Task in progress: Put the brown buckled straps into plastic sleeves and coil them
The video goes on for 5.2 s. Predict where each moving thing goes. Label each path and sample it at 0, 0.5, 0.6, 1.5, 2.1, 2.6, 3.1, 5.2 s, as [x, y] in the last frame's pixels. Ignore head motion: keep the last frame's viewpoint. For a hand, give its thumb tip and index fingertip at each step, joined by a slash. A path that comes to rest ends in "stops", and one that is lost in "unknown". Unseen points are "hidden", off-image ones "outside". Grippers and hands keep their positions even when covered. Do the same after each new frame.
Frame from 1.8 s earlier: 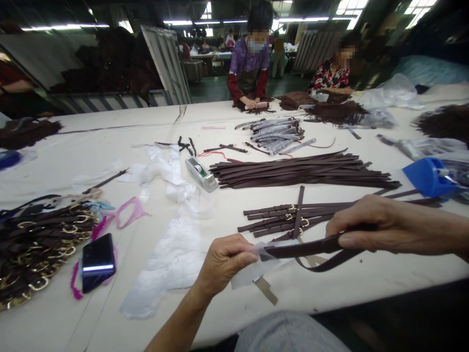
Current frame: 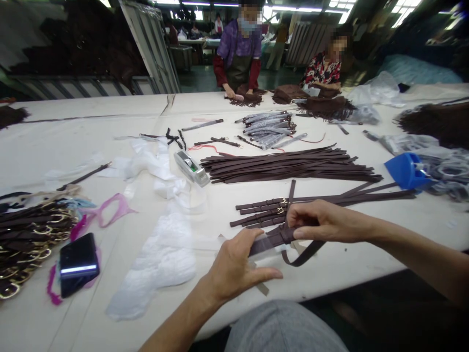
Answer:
brown buckled strap: [290, 235] [286, 242] [283, 244] [277, 246] [268, 236] [265, 245] [267, 244] [198, 247]
translucent plastic sleeve: [260, 246] [265, 254] [263, 256] [262, 255] [256, 245] [254, 255] [257, 252] [201, 266]
left hand: [278, 271]/[265, 237] [277, 275]/[271, 254] [274, 272]/[270, 257] [278, 276]/[272, 253] [263, 255]/[261, 235] [274, 273]/[269, 260] [278, 269]/[271, 249] [236, 285]/[231, 250]
right hand: [295, 238]/[296, 232] [287, 252]/[288, 239] [286, 255]/[287, 240] [285, 245]/[280, 237] [265, 229]/[268, 224] [267, 248]/[261, 240] [265, 247]/[266, 245] [243, 193]/[245, 185]

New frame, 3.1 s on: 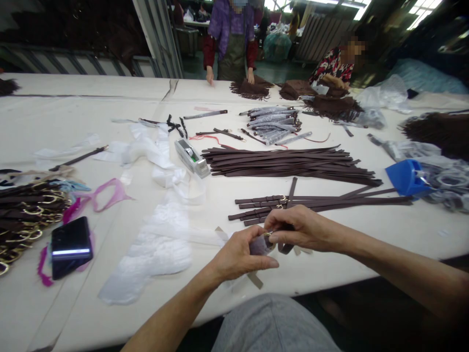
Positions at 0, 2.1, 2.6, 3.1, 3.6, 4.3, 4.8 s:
brown buckled strap: [270, 240] [203, 238] [196, 279] [196, 263] [210, 251] [184, 251] [190, 246]
translucent plastic sleeve: [258, 246] [202, 258] [183, 333] [179, 300] [210, 253] [186, 263] [192, 257]
left hand: [280, 265]/[272, 245] [238, 279]/[233, 243] [205, 263]/[218, 227] [220, 265]/[209, 267] [225, 253]/[215, 258] [184, 246]/[196, 249] [189, 243]/[193, 230]
right hand: [268, 242]/[268, 240] [275, 176]/[265, 172] [233, 222]/[244, 214] [227, 234]/[236, 229] [224, 239]/[223, 238] [180, 238]/[178, 231] [191, 242]/[188, 237]

